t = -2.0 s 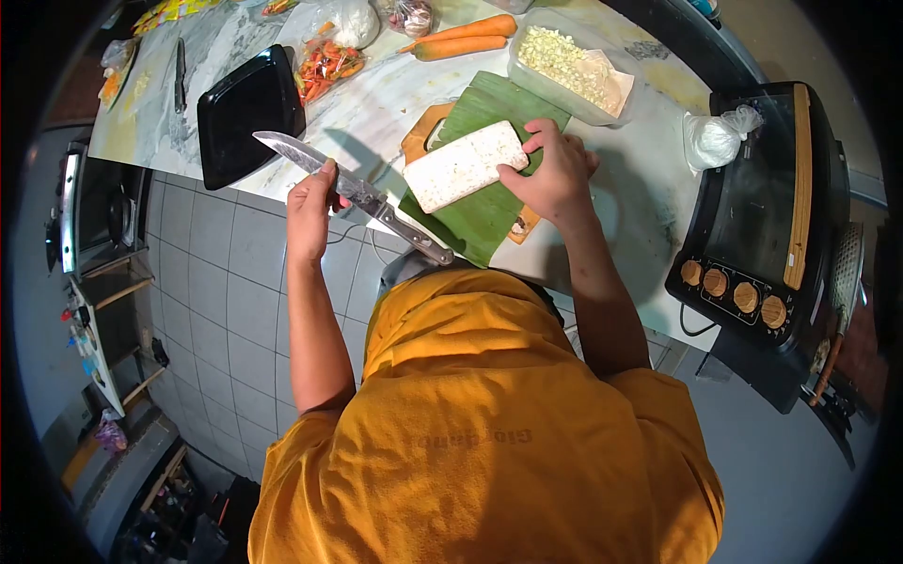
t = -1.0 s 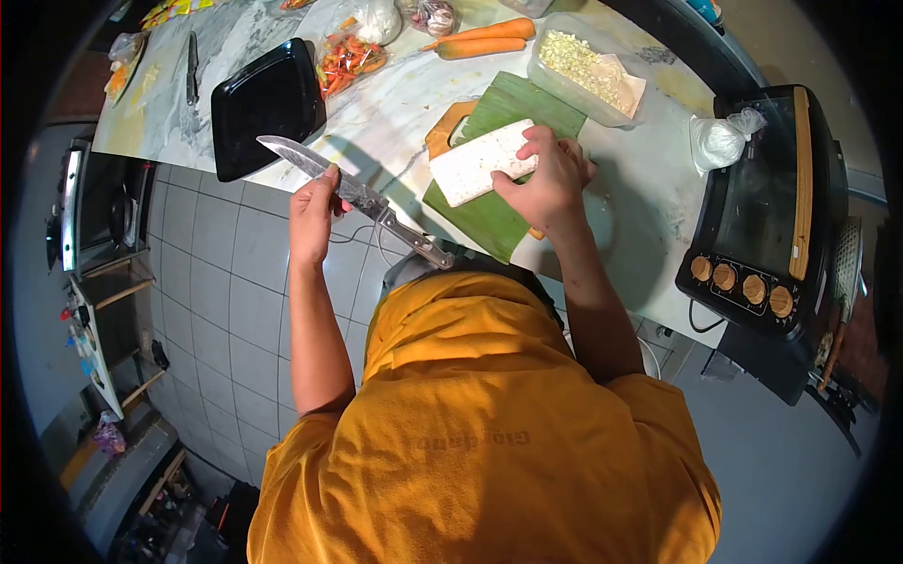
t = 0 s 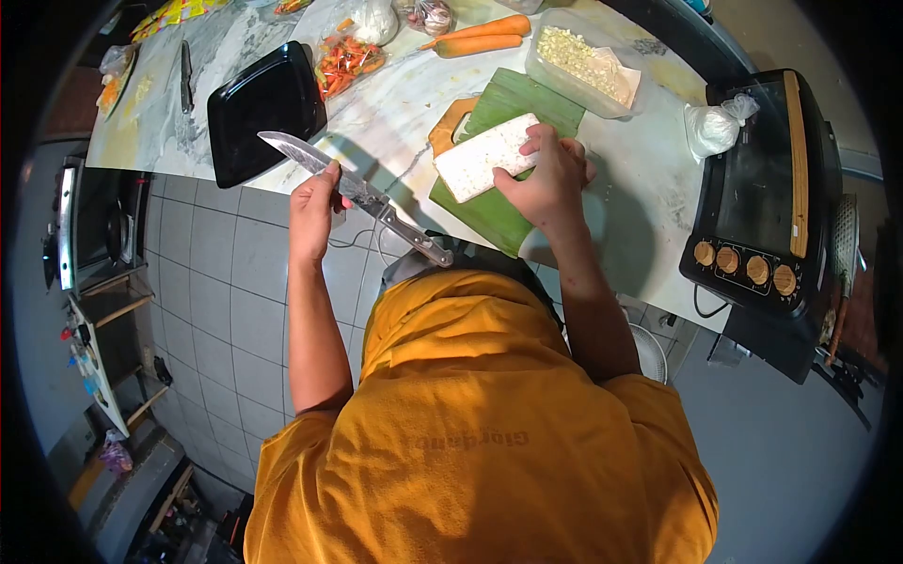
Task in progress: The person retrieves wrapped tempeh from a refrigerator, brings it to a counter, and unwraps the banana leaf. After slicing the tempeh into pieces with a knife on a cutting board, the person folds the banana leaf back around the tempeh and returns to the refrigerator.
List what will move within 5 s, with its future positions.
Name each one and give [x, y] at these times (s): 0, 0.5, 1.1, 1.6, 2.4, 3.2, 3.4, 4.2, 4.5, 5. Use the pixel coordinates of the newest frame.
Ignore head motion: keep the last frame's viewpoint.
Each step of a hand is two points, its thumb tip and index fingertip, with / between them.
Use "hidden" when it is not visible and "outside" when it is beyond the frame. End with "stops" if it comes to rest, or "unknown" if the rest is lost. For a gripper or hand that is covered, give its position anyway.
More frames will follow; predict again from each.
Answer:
large kitchen knife: [358, 192] [357, 192] [496, 152] [521, 150] [520, 148] [520, 151] [496, 160] [441, 171] stops
left hand: [330, 165]/[345, 184] [330, 165]/[345, 187] [482, 130]/[476, 171] [482, 148]/[477, 160] [480, 151]/[477, 162] [476, 128]/[484, 161] [480, 130]/[486, 167] [421, 146]/[422, 178] stops
right hand: [501, 174]/[527, 134] [502, 173]/[529, 133] [530, 222]/[530, 211] [554, 205]/[545, 207] [550, 208]/[543, 209] [554, 216]/[551, 213] [536, 217]/[533, 212] [526, 156]/[544, 134] [525, 154]/[546, 128] [526, 155]/[548, 126]

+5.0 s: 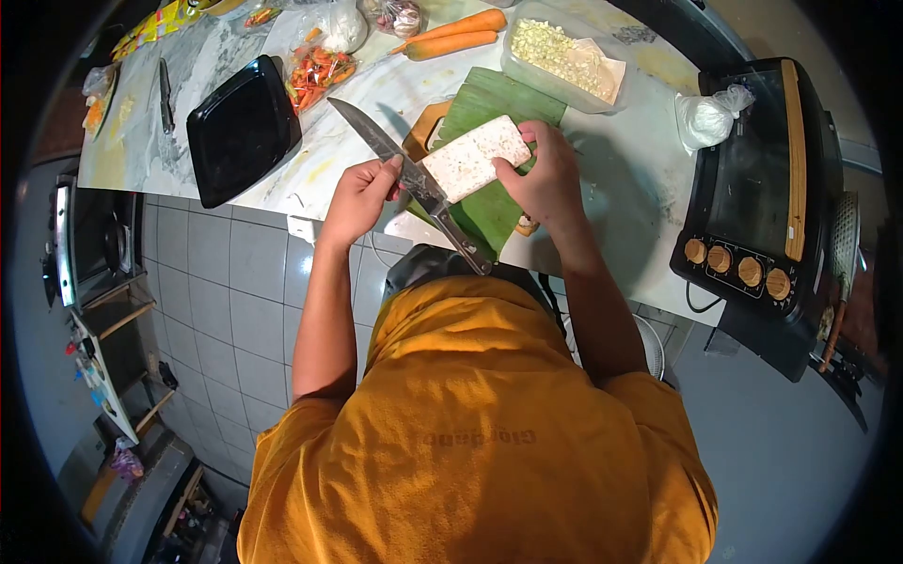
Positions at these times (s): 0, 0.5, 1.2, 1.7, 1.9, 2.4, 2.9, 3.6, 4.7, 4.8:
large kitchen knife: [415, 180] [412, 181] [397, 186] [378, 197] [369, 199] [357, 213] [359, 213] [371, 209] [461, 168] [483, 160]
left hand: [398, 159]/[397, 192] [394, 160]/[395, 193] [379, 167]/[382, 200] [361, 179]/[364, 209] [354, 182]/[358, 213] [344, 196]/[349, 226] [345, 196]/[351, 225] [356, 193]/[362, 220] [445, 159]/[453, 190] [454, 160]/[457, 176]
right hand: [500, 161]/[522, 130] [499, 158]/[523, 125] [497, 163]/[521, 126] [475, 173]/[504, 140] [470, 180]/[496, 144] [461, 187]/[492, 148] [460, 188]/[490, 149] [463, 188]/[489, 150] [488, 231]/[497, 223] [506, 222]/[512, 220]

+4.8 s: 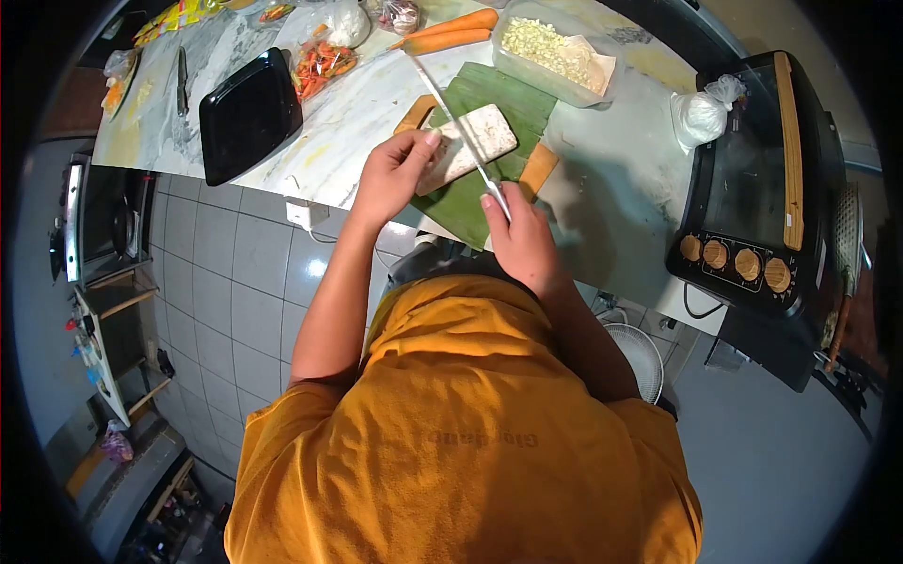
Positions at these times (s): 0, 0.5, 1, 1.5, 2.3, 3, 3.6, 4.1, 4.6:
large kitchen knife: [464, 140] [478, 136] [476, 136] [475, 135] [483, 148] [479, 144] [476, 142] stops
left hand: [435, 139]/[440, 157] [453, 173]/[428, 130] [452, 172]/[428, 131] [457, 157]/[439, 125] [458, 155]/[439, 126] stops
right hand: [485, 200]/[493, 200] [502, 189]/[505, 202] [500, 188]/[505, 203] [500, 188]/[505, 204] [507, 203]/[516, 221] [505, 199]/[515, 219] [498, 197]/[512, 215] [494, 198]/[507, 212] [491, 195]/[506, 211]

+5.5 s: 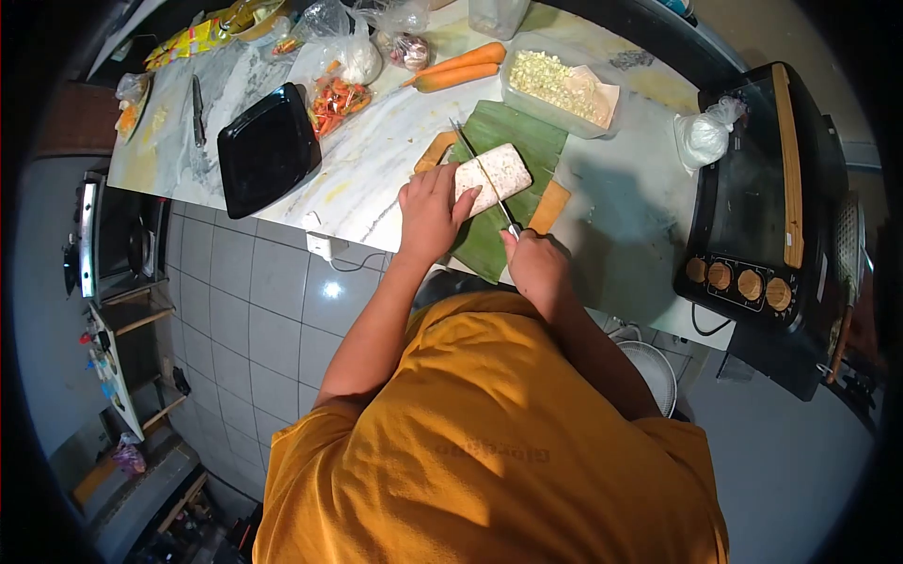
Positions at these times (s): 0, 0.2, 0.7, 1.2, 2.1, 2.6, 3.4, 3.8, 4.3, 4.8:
large kitchen knife: [490, 185] [500, 190] [508, 199] [509, 203] [508, 194] [509, 193] [514, 198] [538, 179] [512, 181] [525, 168]
white tempeh block: [484, 183] [484, 183] [484, 183] [484, 183] [484, 183] [482, 185] [441, 181] [472, 184] stops
left hand: [475, 194]/[457, 166] [483, 196]/[465, 169] [488, 198]/[470, 171] [486, 192]/[468, 166] [487, 190]/[471, 165] [502, 210]/[474, 165] [470, 204]/[445, 161] [496, 214]/[474, 163] [482, 226]/[452, 171] [475, 220]/[455, 170]
right hand: [504, 234]/[522, 249] [513, 236]/[528, 253] [517, 243]/[532, 257] [523, 254]/[537, 267] [517, 233]/[532, 245] [520, 237]/[534, 247] [522, 241]/[535, 253] [544, 230]/[550, 241] [529, 240]/[534, 248] [540, 225]/[546, 239]

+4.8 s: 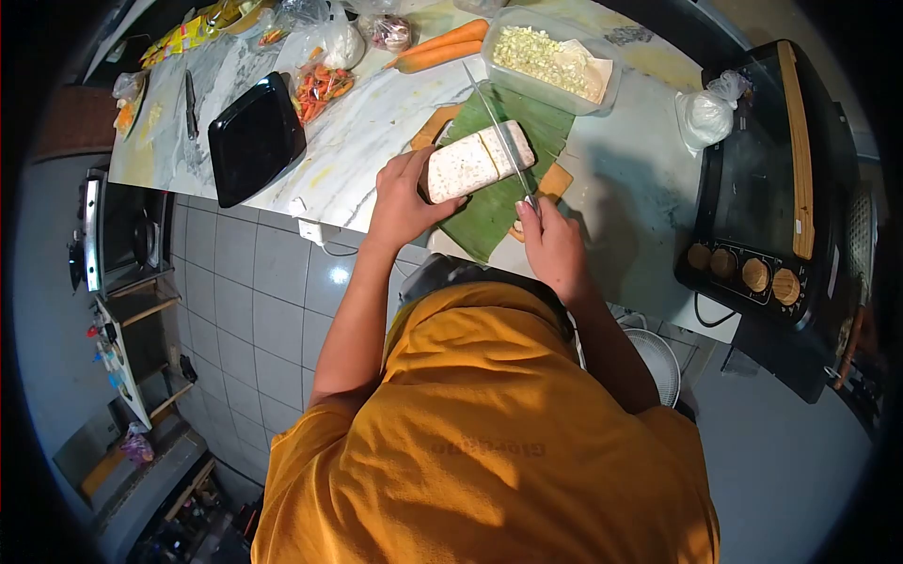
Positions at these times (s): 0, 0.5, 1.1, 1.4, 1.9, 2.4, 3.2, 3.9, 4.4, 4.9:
large kitchen knife: [506, 145] [530, 130] [479, 81] [448, 103] [484, 92] [489, 102] [484, 98] [485, 96] [492, 123] [519, 138]
smaller square tempeh piece: [508, 148] [508, 148] [515, 137] [481, 147] [477, 152] stops
left hand: [456, 200]/[434, 150] [455, 203]/[432, 144] [448, 201]/[425, 151] [457, 203]/[429, 143] [484, 187]/[460, 127] [485, 189]/[469, 130] [491, 191]/[465, 129] [484, 191]/[459, 130] [457, 206]/[436, 148] [477, 196]/[452, 134]
right hand: [522, 205]/[531, 220] [529, 171]/[551, 148] [536, 160]/[516, 108] [504, 168]/[479, 116] [511, 186]/[526, 153] [505, 185]/[523, 154] [505, 182]/[521, 153] [509, 181]/[521, 154] [528, 190]/[528, 208] [531, 207]/[526, 221]

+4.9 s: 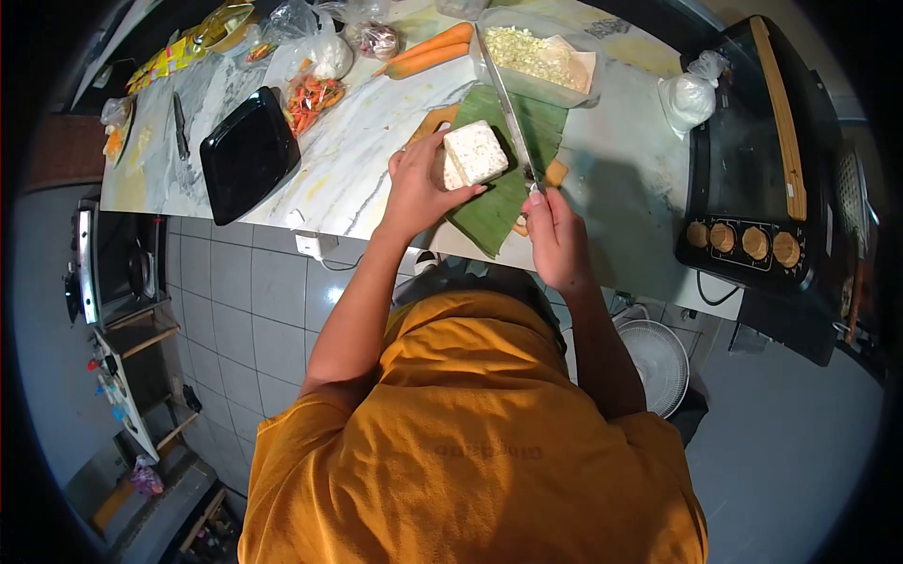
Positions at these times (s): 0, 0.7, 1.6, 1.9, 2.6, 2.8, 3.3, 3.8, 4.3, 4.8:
large kitchen knife: [515, 130] [537, 137] [499, 153] [460, 175] stops
left hand: [477, 192]/[448, 132] [484, 189]/[451, 129] [470, 204]/[437, 136] [453, 206]/[424, 153] stops
right hand: [533, 195]/[528, 211] [559, 201]/[549, 217] [528, 217]/[528, 233] [487, 229]/[492, 238] stops

